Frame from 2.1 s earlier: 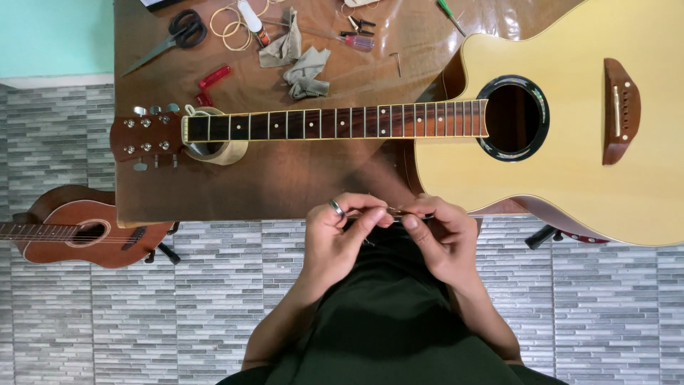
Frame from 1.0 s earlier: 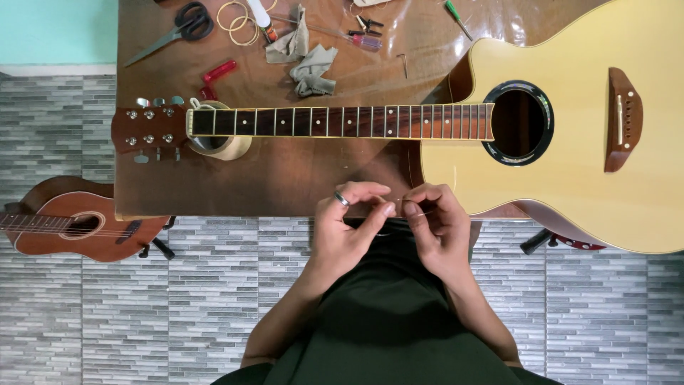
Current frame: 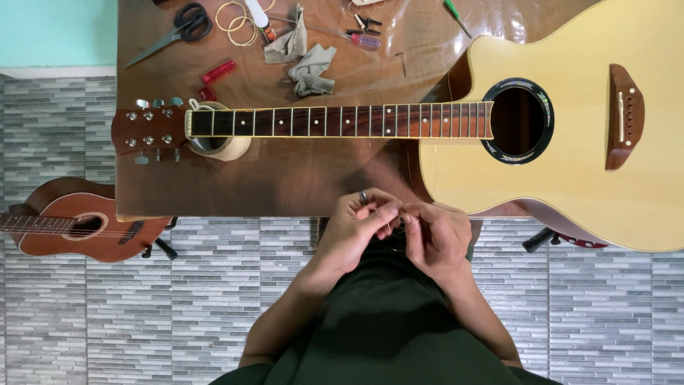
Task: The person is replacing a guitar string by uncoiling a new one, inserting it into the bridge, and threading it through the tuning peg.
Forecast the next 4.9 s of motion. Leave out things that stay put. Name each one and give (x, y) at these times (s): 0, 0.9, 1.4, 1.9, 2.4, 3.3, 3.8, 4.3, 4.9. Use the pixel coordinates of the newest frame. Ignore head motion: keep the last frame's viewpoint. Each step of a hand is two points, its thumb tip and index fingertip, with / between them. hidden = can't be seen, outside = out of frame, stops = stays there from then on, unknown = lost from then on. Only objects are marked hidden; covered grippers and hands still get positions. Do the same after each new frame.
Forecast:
thin metal guitar string: (399, 225) (391, 226) (372, 198) (356, 201) (385, 209) (399, 198) (399, 220) (400, 224) (404, 218)
left hand: (402, 205)/(403, 209) (393, 199)/(386, 226) (349, 172)/(346, 184) (324, 161)/(322, 173) (377, 180)/(371, 208) (388, 194)/(383, 205) (398, 199)/(397, 192) (389, 212)/(391, 214) (388, 232)/(402, 216)
right hand: (405, 210)/(406, 210) (402, 211)/(398, 206) (450, 205)/(437, 195) (512, 287)/(498, 257) (391, 197)/(388, 207) (416, 192)/(413, 202) (407, 200)/(396, 211) (414, 216)/(407, 210) (411, 220)/(413, 217)

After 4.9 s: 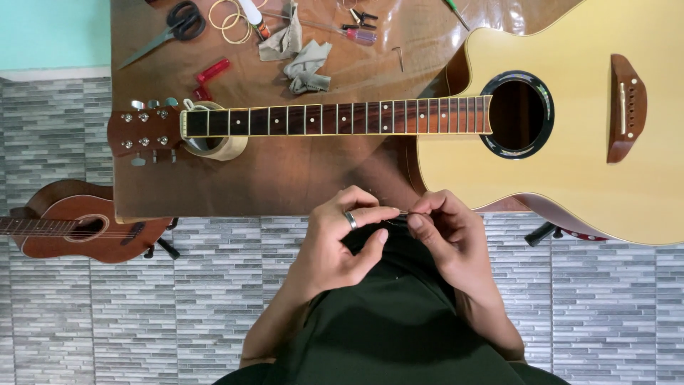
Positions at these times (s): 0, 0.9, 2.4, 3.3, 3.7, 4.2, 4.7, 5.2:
thin metal guitar string: (402, 216) (415, 213) (408, 240) (412, 221) (407, 216) (407, 232) (406, 241) (402, 233)
left hand: (385, 230)/(400, 214) (406, 232)/(412, 221) (402, 252)/(407, 237) (405, 224)/(409, 220) (402, 225)/(401, 227) (401, 223)/(406, 216) (394, 245)/(393, 254) (395, 231)/(396, 249)
right hand: (410, 218)/(411, 215) (439, 202)/(438, 206) (422, 240)/(419, 238) (414, 230)/(416, 222) (411, 223)/(405, 224) (415, 234)/(411, 248) (417, 236)/(413, 242) (406, 240)/(406, 235)

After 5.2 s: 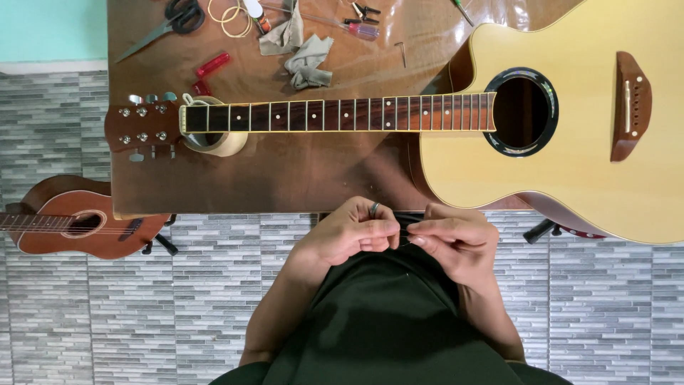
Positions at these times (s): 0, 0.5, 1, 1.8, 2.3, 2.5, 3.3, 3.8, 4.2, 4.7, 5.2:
thin metal guitar string: (404, 231) (414, 215) (401, 214) (410, 227) (414, 216) (416, 216) (421, 219) (413, 217) (412, 213) (413, 211) (410, 208)
left hand: (397, 229)/(398, 246) (406, 227)/(407, 210) (391, 202)/(395, 207) (399, 238)/(413, 211) (412, 218)/(418, 212) (413, 218)/(415, 208) (398, 213)/(415, 219) (403, 220)/(411, 220) (403, 213)/(408, 210) (403, 214)/(410, 215) (395, 209)/(400, 206)
right hand: (408, 238)/(409, 233) (428, 219)/(425, 211) (410, 222)/(413, 214) (436, 211)/(444, 231) (417, 202)/(408, 219) (429, 203)/(412, 212) (432, 202)/(416, 209) (431, 204)/(415, 209) (435, 201)/(417, 200) (436, 198)/(422, 194) (438, 198)/(425, 194)

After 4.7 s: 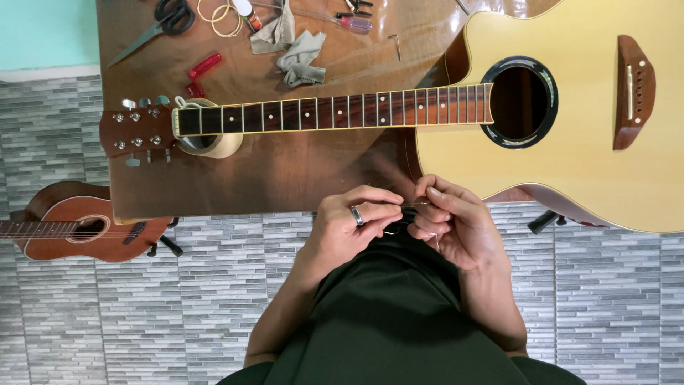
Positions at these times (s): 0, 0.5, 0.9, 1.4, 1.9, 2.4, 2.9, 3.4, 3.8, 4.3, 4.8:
thin metal guitar string: (408, 209) (406, 205) (404, 203) (397, 204) (403, 188) (402, 211) (409, 227) (406, 207) (399, 205) (408, 204) (403, 213)
left hand: (398, 212)/(405, 213) (390, 207)/(395, 204) (387, 202)/(387, 199) (379, 193)/(377, 191) (401, 210)/(384, 184) (398, 201)/(394, 205) (411, 245)/(405, 238) (405, 212)/(401, 207) (396, 199)/(401, 211) (398, 209)/(413, 193) (391, 217)/(394, 231)
right hand: (433, 194)/(418, 191) (435, 193)/(421, 190) (432, 192)/(418, 188) (404, 204)/(406, 203) (422, 188)/(422, 194) (401, 208)/(406, 222) (402, 229)/(402, 222) (423, 181)/(410, 204) (399, 207)/(405, 201) (406, 192)/(412, 196) (411, 198)/(408, 195)

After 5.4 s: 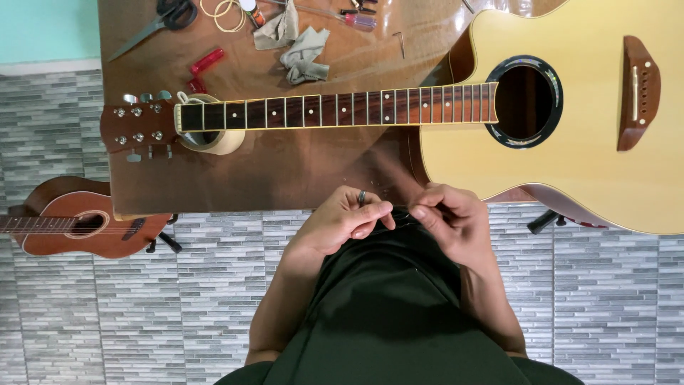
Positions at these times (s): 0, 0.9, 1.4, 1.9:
thin metal guitar string: (401, 214) (410, 211) (407, 202) (389, 169)
left hand: (389, 206)/(390, 226) (399, 223)/(393, 223) (397, 199)/(402, 216) (342, 181)/(359, 198)
right hand: (410, 209)/(408, 210) (456, 160)/(439, 170) (429, 168)/(414, 181) (449, 170)/(442, 174)

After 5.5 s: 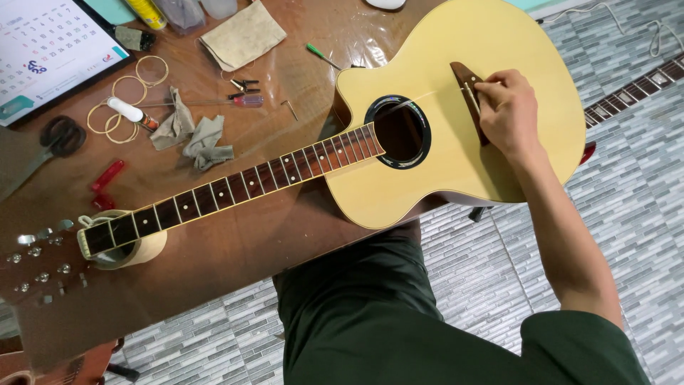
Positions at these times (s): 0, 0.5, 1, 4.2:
thin metal guitar string: (390, 111) (253, 196) (188, 214) (371, 224)
right hand: (481, 91)/(476, 84) (498, 105)/(495, 86) (268, 283)/(258, 201) (484, 78)/(494, 100)

